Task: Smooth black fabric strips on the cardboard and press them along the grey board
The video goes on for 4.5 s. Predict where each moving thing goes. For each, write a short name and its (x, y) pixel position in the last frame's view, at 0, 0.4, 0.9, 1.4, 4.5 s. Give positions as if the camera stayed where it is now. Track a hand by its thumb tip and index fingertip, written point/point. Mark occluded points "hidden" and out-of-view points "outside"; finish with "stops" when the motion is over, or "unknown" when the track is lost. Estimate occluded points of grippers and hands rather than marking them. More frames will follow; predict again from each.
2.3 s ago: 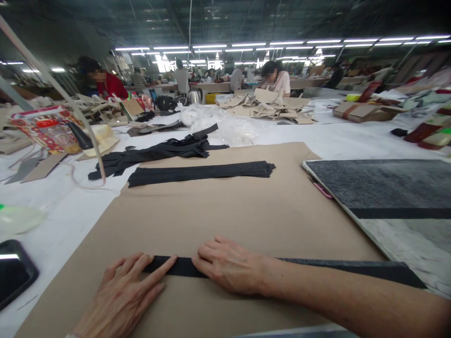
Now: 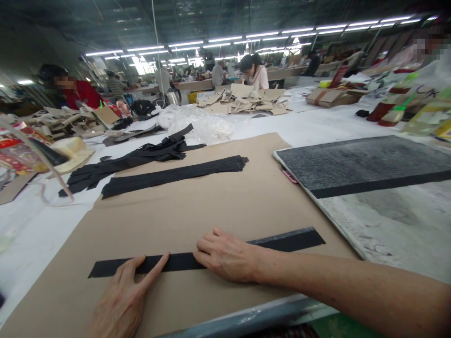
black fabric strip: (211, 256) (206, 260) (209, 260) (217, 262) (244, 258)
right hand: (204, 260)/(206, 261) (212, 261)/(214, 261) (239, 258)/(239, 261) (248, 259)/(248, 260) (320, 255)/(300, 240)

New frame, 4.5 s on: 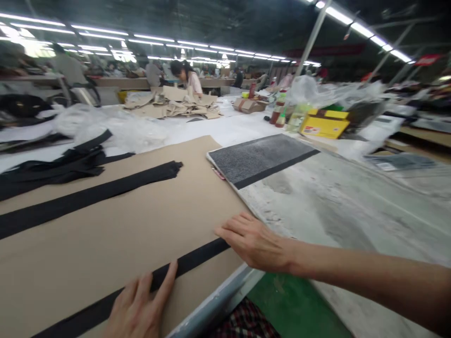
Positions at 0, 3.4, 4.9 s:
right hand: (233, 239)/(219, 233) (249, 186)/(246, 182) (248, 179)/(247, 181)

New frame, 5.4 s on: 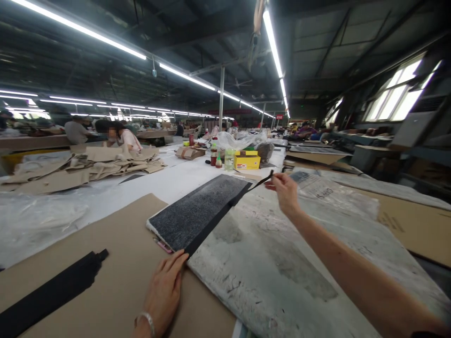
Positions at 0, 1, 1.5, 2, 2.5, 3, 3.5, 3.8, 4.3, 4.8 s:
black fabric strip: (230, 205) (248, 159) (177, 325) hidden hidden hidden hidden hidden hidden hidden
left hand: (178, 271)/(189, 255) (179, 278)/(187, 257) outside/(76, 331) unknown
right hand: (273, 177)/(271, 178) (268, 107)/(272, 103) outside unknown

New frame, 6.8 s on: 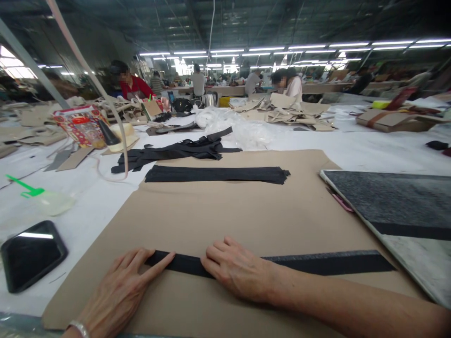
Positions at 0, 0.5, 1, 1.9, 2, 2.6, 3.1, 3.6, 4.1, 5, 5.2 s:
black fabric strip: (273, 262) (275, 264) (277, 263) (285, 267) (286, 266) (272, 278) (269, 280) (262, 278) (259, 278) (261, 278) (264, 279)
left hand: (141, 273)/(172, 254) (144, 270)/(173, 250) (124, 277)/(145, 251) (188, 286)/(210, 261) (190, 284)/(215, 260) (187, 281)/(223, 264) (231, 297)/(257, 279) (230, 299)/(255, 280) (215, 281)/(233, 265) (212, 283)/(253, 268) (214, 284)/(254, 268)
right hand: (214, 270)/(211, 269) (225, 271)/(222, 271) (226, 273)/(224, 272) (238, 273)/(240, 275) (242, 274)/(243, 276) (274, 280)/(273, 283) (282, 280)/(277, 277) (261, 259)/(262, 264) (260, 277)/(258, 273) (272, 284)/(266, 279) (280, 284)/(276, 282)

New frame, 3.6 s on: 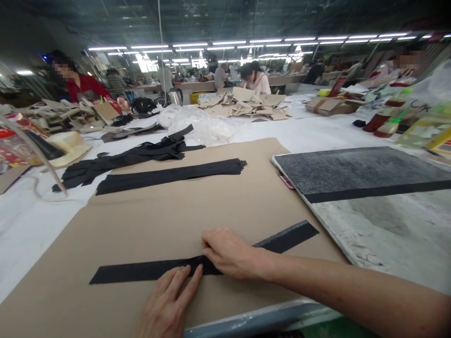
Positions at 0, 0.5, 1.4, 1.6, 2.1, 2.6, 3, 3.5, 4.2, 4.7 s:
left hand: (176, 293)/(201, 268) (161, 281)/(179, 261) (160, 283)/(198, 258) (161, 283)/(199, 258) (160, 284)/(197, 261) (135, 283)/(166, 254) (192, 293)/(212, 271) (196, 291)/(212, 270) unknown
right hand: (207, 248)/(209, 252) (205, 265)/(204, 262) (213, 268)/(211, 265) (220, 266)/(220, 265) (247, 263)/(246, 264) (222, 265)/(220, 266) (227, 257)/(223, 255) (214, 246)/(216, 250) (212, 270)/(214, 258) (224, 265)/(224, 267)

